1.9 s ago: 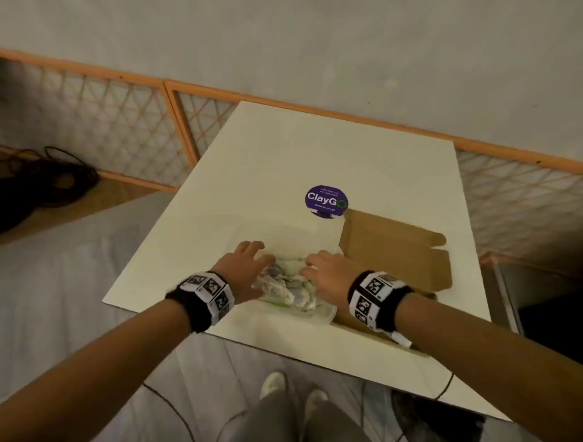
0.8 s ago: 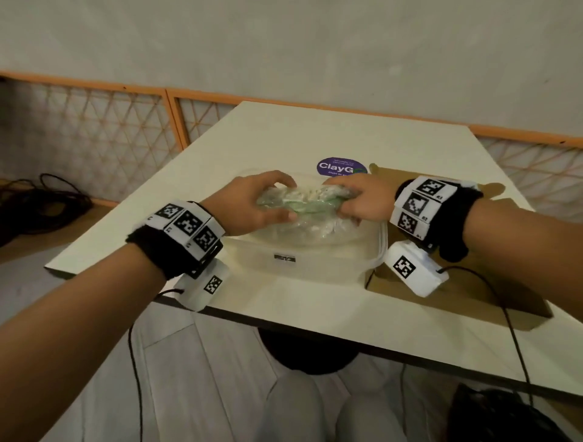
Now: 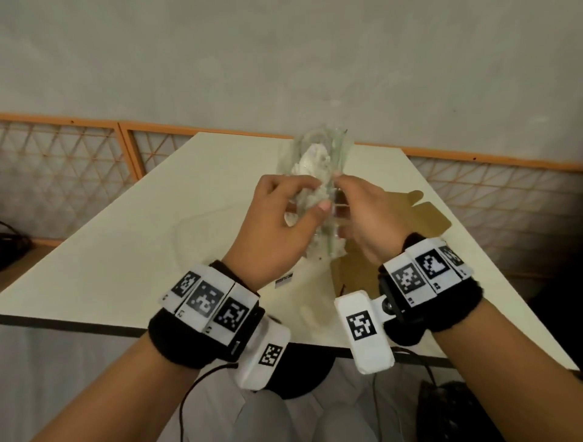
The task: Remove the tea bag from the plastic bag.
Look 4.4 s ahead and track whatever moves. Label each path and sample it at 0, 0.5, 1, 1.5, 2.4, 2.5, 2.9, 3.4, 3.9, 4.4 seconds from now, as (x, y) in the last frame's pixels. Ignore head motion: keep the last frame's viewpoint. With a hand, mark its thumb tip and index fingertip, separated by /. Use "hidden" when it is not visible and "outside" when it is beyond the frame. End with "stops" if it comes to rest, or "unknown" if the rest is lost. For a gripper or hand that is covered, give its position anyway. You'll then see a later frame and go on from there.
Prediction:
clear zip bag with green seal: (319, 187) (374, 211) (349, 208) (329, 188) (321, 193) (321, 198) (313, 186) (279, 170) (270, 190) (278, 224)
clear plastic container: (239, 244) (247, 243) (251, 219) (251, 219) hidden hidden hidden (279, 220) (279, 248) (279, 253)
left hand: (325, 201)/(322, 182) (285, 270)/(295, 269) (313, 193)/(310, 187) (333, 178)/(330, 184) (287, 166)/(286, 172) (279, 161)/(284, 166) (273, 147)/(274, 139) (227, 130)/(225, 129) (214, 140)/(212, 144) (240, 181)/(260, 205)
right hand: (330, 172)/(314, 180) (380, 189)/(383, 192) (353, 182)/(366, 183) (329, 191)/(334, 186) (347, 138)/(354, 128) (343, 139)/(342, 123) (344, 164)/(332, 134) (319, 225)/(304, 197) (306, 211)/(304, 214) (316, 192)/(308, 191)

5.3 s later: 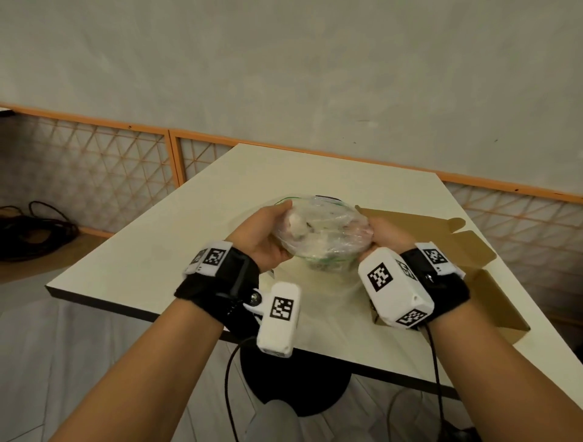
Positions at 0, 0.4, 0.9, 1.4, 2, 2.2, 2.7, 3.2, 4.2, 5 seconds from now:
clear zip bag with green seal: (322, 232) (326, 217) (320, 204) (318, 196) (323, 203) (320, 203) (323, 211) (334, 241) (326, 243) (313, 255)
bunch of white tea bags: hidden hidden hidden hidden hidden hidden (312, 183) (320, 194) (337, 218) (337, 196)
left hand: (295, 203)/(305, 209) (288, 188)/(295, 194) (292, 190)/(307, 187) (285, 187)/(295, 188) (285, 192)/(296, 198) (292, 189)/(299, 199) (292, 191)/(301, 196) (324, 205)/(323, 207) (304, 214)/(308, 227) (296, 236)/(297, 206)
right hand: (356, 219)/(338, 218) (360, 195)/(343, 197) (355, 190)/(349, 206) (357, 188)/(345, 206) (370, 201)/(362, 201) (359, 210)/(356, 209) (350, 222)/(340, 224) (326, 212)/(322, 199) (321, 239)/(321, 209) (343, 199)/(340, 182)

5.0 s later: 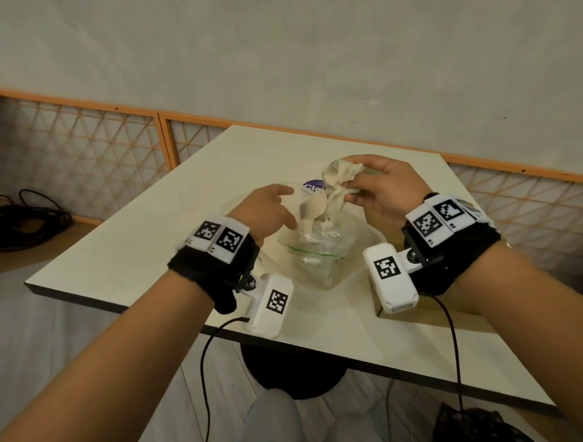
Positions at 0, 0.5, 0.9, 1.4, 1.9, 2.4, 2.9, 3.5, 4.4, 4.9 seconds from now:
bunch of white tea bags: (337, 180) (304, 167) (259, 174) (274, 191) (272, 185) (259, 187) (277, 174) (274, 155) (324, 184) (307, 160)
white tea bag: hidden hidden hidden hidden hidden hidden hidden (335, 198) (443, 277) (429, 206)
white tea bag: hidden hidden (287, 198) (297, 215) (296, 214) (283, 209) (293, 215) (297, 189) (343, 226) (330, 195)
left hand: (293, 225)/(294, 192) (313, 142)/(328, 152) (259, 163)/(267, 167) (273, 177)/(279, 172) (293, 176)/(290, 174) (264, 169)/(265, 172) (298, 166)/(302, 167) (279, 146)/(281, 156) (336, 180)/(334, 179) (314, 153)/(313, 159)
right hand: (344, 184)/(340, 166) (303, 174)/(298, 154) (295, 239)/(296, 216) (322, 187)/(320, 186) (316, 185)/(312, 176) (311, 222)/(312, 212) (292, 166)/(292, 152) (324, 194)/(326, 203) (433, 273)/(447, 287) (417, 204)/(414, 212)

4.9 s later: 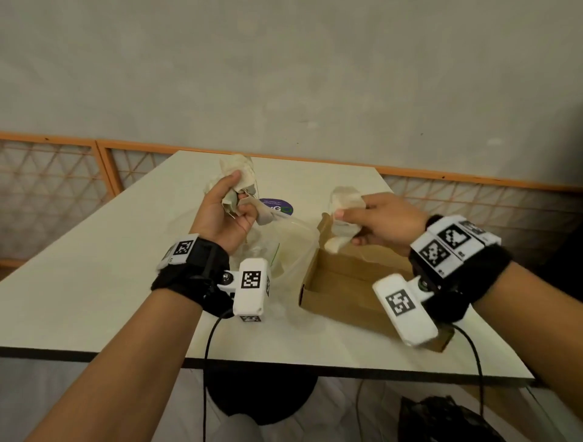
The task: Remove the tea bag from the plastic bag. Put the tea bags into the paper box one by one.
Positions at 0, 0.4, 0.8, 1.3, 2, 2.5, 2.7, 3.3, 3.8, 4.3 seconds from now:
bunch of white tea bags: (236, 182) (196, 182) (240, 159) (334, 196) (293, 263) (282, 266) (278, 267) (282, 272) (282, 273) (288, 272)
white tea bag: (344, 215) (259, 218) hidden hidden hidden hidden hidden hidden hidden hidden
white tea bag: (261, 212) (215, 208) (246, 190) (364, 230) (338, 310) (326, 305) (358, 303) (337, 294) (323, 292) (314, 295)
left hand: (241, 175)/(242, 181) (202, 176)/(204, 184) (240, 152)/(247, 159) (343, 189)/(342, 193) (302, 258)/(304, 257) (286, 261)/(292, 263) (280, 261)/(288, 260) (288, 266)/(289, 264) (289, 267)/(291, 265) (286, 259)/(303, 259)
right hand: (334, 214)/(333, 221) (255, 204)/(266, 196) (277, 227)/(271, 223) (374, 320)/(361, 319) (353, 314)/(348, 303) (329, 292)/(328, 294) (359, 296)/(353, 284) (343, 286)/(338, 279) (334, 277)/(333, 278) (293, 270)/(297, 261)

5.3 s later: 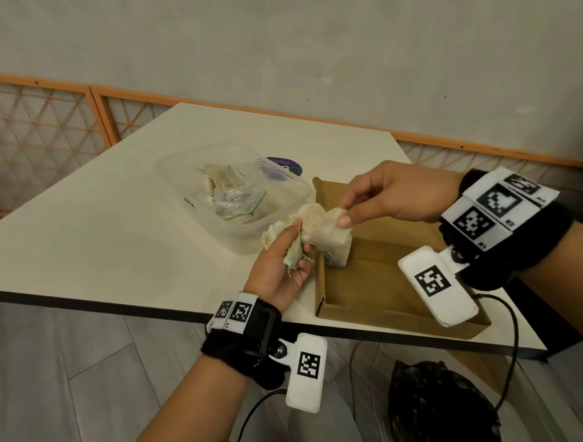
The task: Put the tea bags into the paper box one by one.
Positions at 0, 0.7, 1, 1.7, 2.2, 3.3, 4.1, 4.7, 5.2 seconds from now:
white tea bag: (332, 227) (342, 218) (366, 263) (340, 258) (335, 255) (346, 267) (335, 254) stops
right hand: (333, 223)/(333, 218) (341, 204)/(341, 201) (361, 251)/(359, 247) (363, 233)/(360, 227) (334, 258)/(346, 267) (341, 259)/(345, 251) (355, 244)/(353, 246) (301, 215)/(310, 205) (318, 223)/(315, 210)

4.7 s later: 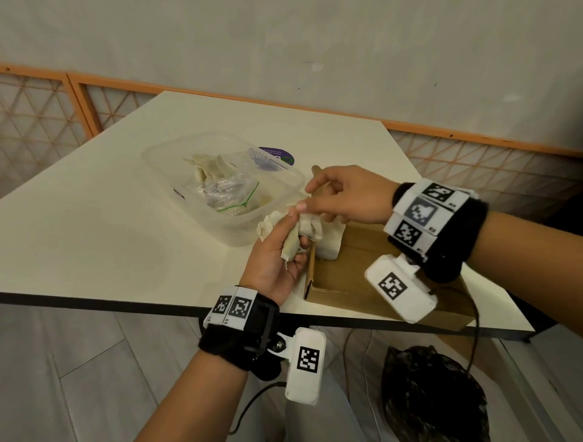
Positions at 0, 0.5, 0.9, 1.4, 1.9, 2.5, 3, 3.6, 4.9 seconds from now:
bunch of white tea bags: (289, 230) (289, 228) (286, 231) (287, 226) (289, 225) (283, 228) (271, 229) stops
white tea bag: hidden (316, 217) (317, 204) (334, 211) (316, 207) (314, 224) (349, 212) (334, 251) (331, 251)
left hand: (295, 210)/(303, 212) (300, 210)/(310, 211) (313, 223)/(314, 218) (307, 223)/(304, 217) (309, 227)/(305, 215) (313, 226)/(302, 213) (296, 220)/(288, 218) stops
right hand: (296, 205)/(304, 194) (313, 213)/(310, 199) (317, 193)/(315, 193) (331, 216)/(324, 195) (318, 214)/(315, 195) (291, 207)/(306, 223) (350, 204)/(343, 195) (333, 239)/(330, 235) (350, 265)/(336, 260)

